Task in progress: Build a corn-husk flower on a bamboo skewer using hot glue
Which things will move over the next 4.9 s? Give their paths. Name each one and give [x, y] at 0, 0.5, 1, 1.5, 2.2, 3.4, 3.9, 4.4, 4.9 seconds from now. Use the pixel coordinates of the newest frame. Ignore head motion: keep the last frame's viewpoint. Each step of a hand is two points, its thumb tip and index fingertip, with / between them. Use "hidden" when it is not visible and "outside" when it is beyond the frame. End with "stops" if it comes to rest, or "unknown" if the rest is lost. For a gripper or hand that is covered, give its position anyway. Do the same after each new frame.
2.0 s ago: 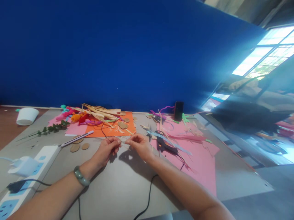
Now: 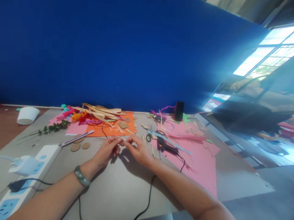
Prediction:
right hand: [125, 143]/[126, 146] [126, 143]/[127, 147] [128, 141]/[129, 144] [132, 136]/[128, 135] [126, 142]/[127, 145] [128, 141]/[129, 145] [130, 139]/[131, 142] [130, 139]/[131, 143] [127, 141]/[129, 145]

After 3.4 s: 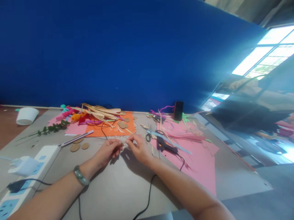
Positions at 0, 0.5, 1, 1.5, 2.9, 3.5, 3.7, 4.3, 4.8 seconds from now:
right hand: [127, 140]/[129, 144] [130, 138]/[130, 142] [129, 138]/[131, 143] [127, 141]/[128, 145] [128, 141]/[129, 145] [129, 139]/[130, 143] [129, 139]/[131, 143] [123, 149]/[123, 149] [126, 143]/[125, 143]

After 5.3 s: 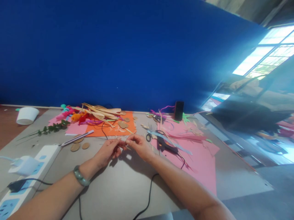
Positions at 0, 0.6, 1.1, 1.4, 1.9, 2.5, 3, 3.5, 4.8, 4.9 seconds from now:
left hand: [122, 137]/[125, 147] [127, 144]/[124, 150] [126, 144]/[125, 151] [126, 143]/[126, 150] [127, 146]/[125, 151] [126, 144]/[126, 151] [126, 147]/[121, 148] [125, 142]/[126, 149] stops

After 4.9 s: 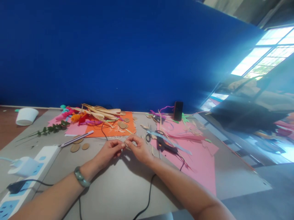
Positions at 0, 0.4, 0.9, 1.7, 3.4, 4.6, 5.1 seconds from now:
bamboo skewer with corn-husk tip: [125, 145] [125, 144] [126, 145] [114, 137] hidden [121, 142] [121, 143]
small corn-husk petal: hidden hidden hidden [139, 129] [121, 133] [122, 139] [122, 139]
left hand: [125, 144]/[124, 149] [124, 143]/[124, 147] [125, 144]/[124, 148] [113, 138]/[114, 135] unknown
right hand: [126, 141]/[127, 144] [128, 138]/[126, 141] [130, 137]/[128, 141] [141, 126]/[141, 129] [122, 135]/[126, 134] [125, 136]/[128, 137] [122, 139]/[125, 140]

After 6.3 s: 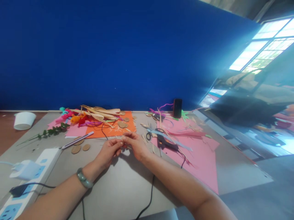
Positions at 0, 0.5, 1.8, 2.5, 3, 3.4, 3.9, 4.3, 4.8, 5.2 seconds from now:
right hand: [123, 138]/[126, 136] [123, 139]/[125, 138] [123, 137]/[126, 140] [123, 137]/[127, 139] [122, 141]/[124, 140] [122, 140]/[125, 140] [122, 138]/[125, 140] [122, 137]/[124, 139] [167, 148]/[166, 146] [169, 144]/[169, 141]

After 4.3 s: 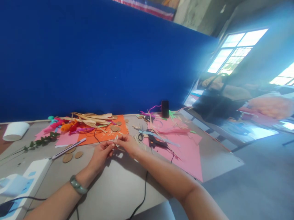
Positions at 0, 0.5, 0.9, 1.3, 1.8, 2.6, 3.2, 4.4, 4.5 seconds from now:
black hot glue gun: [157, 142] [155, 143] [154, 138] [151, 131] [134, 136] [132, 142] stops
right hand: [114, 140]/[117, 141] [157, 146]/[156, 144] [159, 142]/[158, 139] [150, 139]/[149, 140] [132, 142]/[131, 145] [132, 147]/[136, 153] [132, 148]/[133, 151] [132, 148]/[131, 147] [132, 148]/[131, 149]

